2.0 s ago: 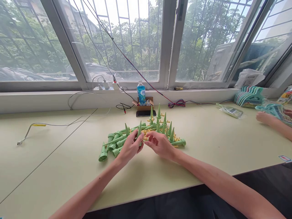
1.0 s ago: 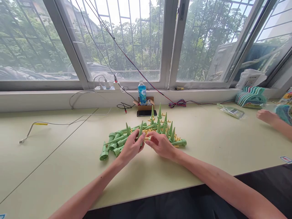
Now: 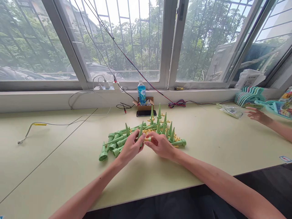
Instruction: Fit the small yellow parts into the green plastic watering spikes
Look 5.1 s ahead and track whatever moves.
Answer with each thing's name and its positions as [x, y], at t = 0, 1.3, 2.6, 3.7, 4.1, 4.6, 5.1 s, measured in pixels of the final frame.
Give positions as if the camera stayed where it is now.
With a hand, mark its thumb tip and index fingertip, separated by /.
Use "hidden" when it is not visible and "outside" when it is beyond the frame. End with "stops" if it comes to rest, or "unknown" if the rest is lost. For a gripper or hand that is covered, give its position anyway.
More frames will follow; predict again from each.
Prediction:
right hand: [146, 143]/[146, 140] [147, 142]/[146, 141] [147, 142]/[148, 145] [147, 142]/[149, 147] [147, 144]/[146, 141] stops

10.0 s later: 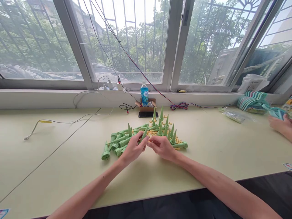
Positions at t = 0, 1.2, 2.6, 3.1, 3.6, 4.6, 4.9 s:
green plastic watering spike: [145, 134] [143, 130] [147, 118] [148, 120] stops
left hand: [150, 137]/[145, 142] [145, 128]/[144, 133] [150, 118]/[146, 123] [148, 125]/[144, 127] [147, 128]/[144, 129] [149, 145]/[153, 139] [150, 142]/[153, 138]
right hand: [148, 144]/[149, 147] [148, 143]/[147, 143] [147, 145]/[145, 146] [147, 145]/[146, 146] [147, 146]/[145, 146] [154, 133]/[149, 139] [150, 137]/[147, 139]

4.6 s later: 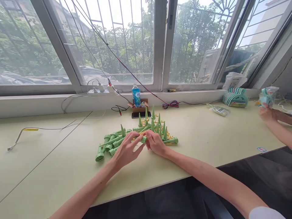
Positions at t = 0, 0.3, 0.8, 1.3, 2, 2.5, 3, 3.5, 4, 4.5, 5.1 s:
green plastic watering spike: [141, 138] [140, 139] [140, 133] [136, 133] [138, 143] [138, 146] stops
left hand: [143, 144]/[147, 139] [143, 142]/[147, 138] [139, 135]/[139, 137] [139, 134]/[137, 136] [141, 144]/[136, 147] [139, 138]/[136, 142] [128, 133]/[135, 140] [134, 136]/[137, 146] [140, 137]/[136, 146] stops
right hand: [147, 132]/[143, 138] [143, 137]/[141, 139] [148, 132]/[145, 134] [145, 135]/[143, 136] [144, 138]/[144, 141] [145, 140]/[141, 137] stops

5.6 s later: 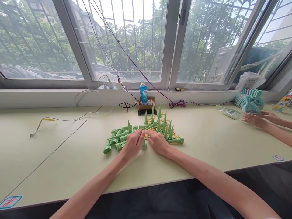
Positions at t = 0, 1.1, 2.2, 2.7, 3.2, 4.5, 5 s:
left hand: [144, 133]/[142, 141] [147, 137]/[144, 141] [146, 135]/[145, 138] [146, 135]/[145, 134] [146, 135]/[145, 134] [146, 132]/[145, 136] [145, 134]/[143, 138]
right hand: [148, 139]/[143, 133] [149, 134]/[145, 135] [151, 133]/[148, 129] [150, 133]/[147, 129] [150, 133]/[146, 131] [149, 134]/[148, 136] [152, 130]/[151, 133]

